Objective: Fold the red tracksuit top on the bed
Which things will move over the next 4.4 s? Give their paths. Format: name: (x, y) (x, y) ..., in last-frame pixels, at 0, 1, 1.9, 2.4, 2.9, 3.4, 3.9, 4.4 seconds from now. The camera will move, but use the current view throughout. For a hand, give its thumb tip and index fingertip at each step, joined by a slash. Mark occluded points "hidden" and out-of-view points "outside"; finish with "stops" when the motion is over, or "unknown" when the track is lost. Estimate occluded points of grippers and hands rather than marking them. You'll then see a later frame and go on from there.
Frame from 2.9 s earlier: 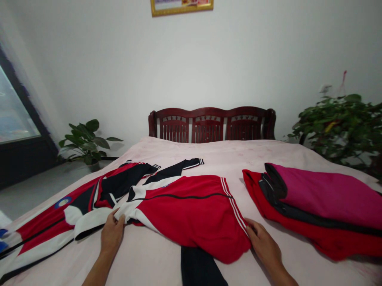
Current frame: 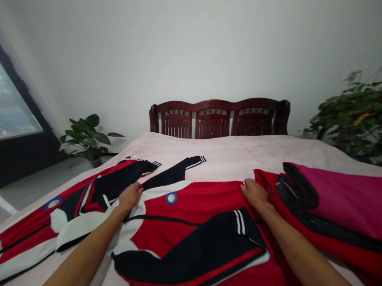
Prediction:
red tracksuit top with navy sleeves: (194, 230) (196, 220) (202, 238) (202, 237) (198, 210) stops
left hand: (142, 188)/(141, 190) (161, 244)/(165, 226) outside (131, 273)/(142, 271) (147, 224)/(151, 216) (140, 220)/(146, 216) (127, 236)/(133, 233) (129, 241)/(146, 224)
right hand: (241, 183)/(244, 185) (238, 210)/(238, 197) unknown

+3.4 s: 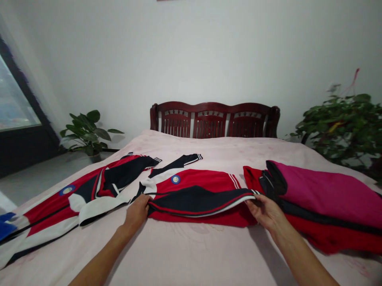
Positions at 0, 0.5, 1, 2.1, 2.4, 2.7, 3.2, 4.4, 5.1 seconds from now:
red tracksuit top with navy sleeves: (196, 199) (195, 199) (195, 199) (191, 218) (191, 219) (192, 217) (194, 214) stops
left hand: (147, 204)/(151, 201) (136, 216)/(141, 214) (139, 219)/(152, 207) (183, 199)/(185, 192) (172, 194)/(173, 186) (184, 185)/(185, 185) (186, 187)/(188, 182) (177, 189)/(181, 188) (179, 185)/(181, 181)
right hand: (253, 193)/(255, 190) (256, 212)/(254, 204) (255, 227)/(240, 210) (196, 205)/(193, 195) (217, 202)/(217, 192) (213, 195)/(214, 190) (217, 194)/(216, 188) (228, 196)/(222, 194) (215, 193)/(212, 192)

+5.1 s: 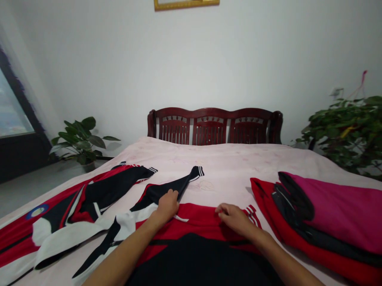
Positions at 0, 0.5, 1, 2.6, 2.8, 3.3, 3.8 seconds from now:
red tracksuit top with navy sleeves: (191, 242) (190, 242) (188, 243) (190, 250) (191, 253) (193, 255) (195, 258)
left hand: (175, 203)/(178, 198) (177, 225)/(183, 219) (156, 193)/(154, 197) (160, 227)/(162, 217) (164, 251)/(177, 235) (161, 251)/(177, 249) (166, 254)/(177, 249)
right hand: (220, 215)/(216, 213) (191, 183)/(191, 184) (200, 190)/(200, 187) unknown

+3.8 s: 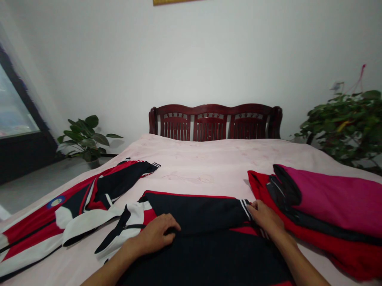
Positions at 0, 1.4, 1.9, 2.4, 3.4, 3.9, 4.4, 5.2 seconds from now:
red tracksuit top with navy sleeves: (197, 238) (191, 239) (182, 241) (169, 242) (175, 239) (198, 237) (187, 240) (192, 239)
left hand: (172, 234)/(181, 230) (249, 237)/(236, 215) (224, 211)/(222, 200) unknown
right hand: (249, 204)/(251, 208) (264, 221)/(257, 231) (237, 210)/(225, 207) (186, 245)/(180, 233) (207, 227)/(204, 214) (214, 208)/(216, 195) (196, 218)/(197, 204) (221, 213)/(224, 207)

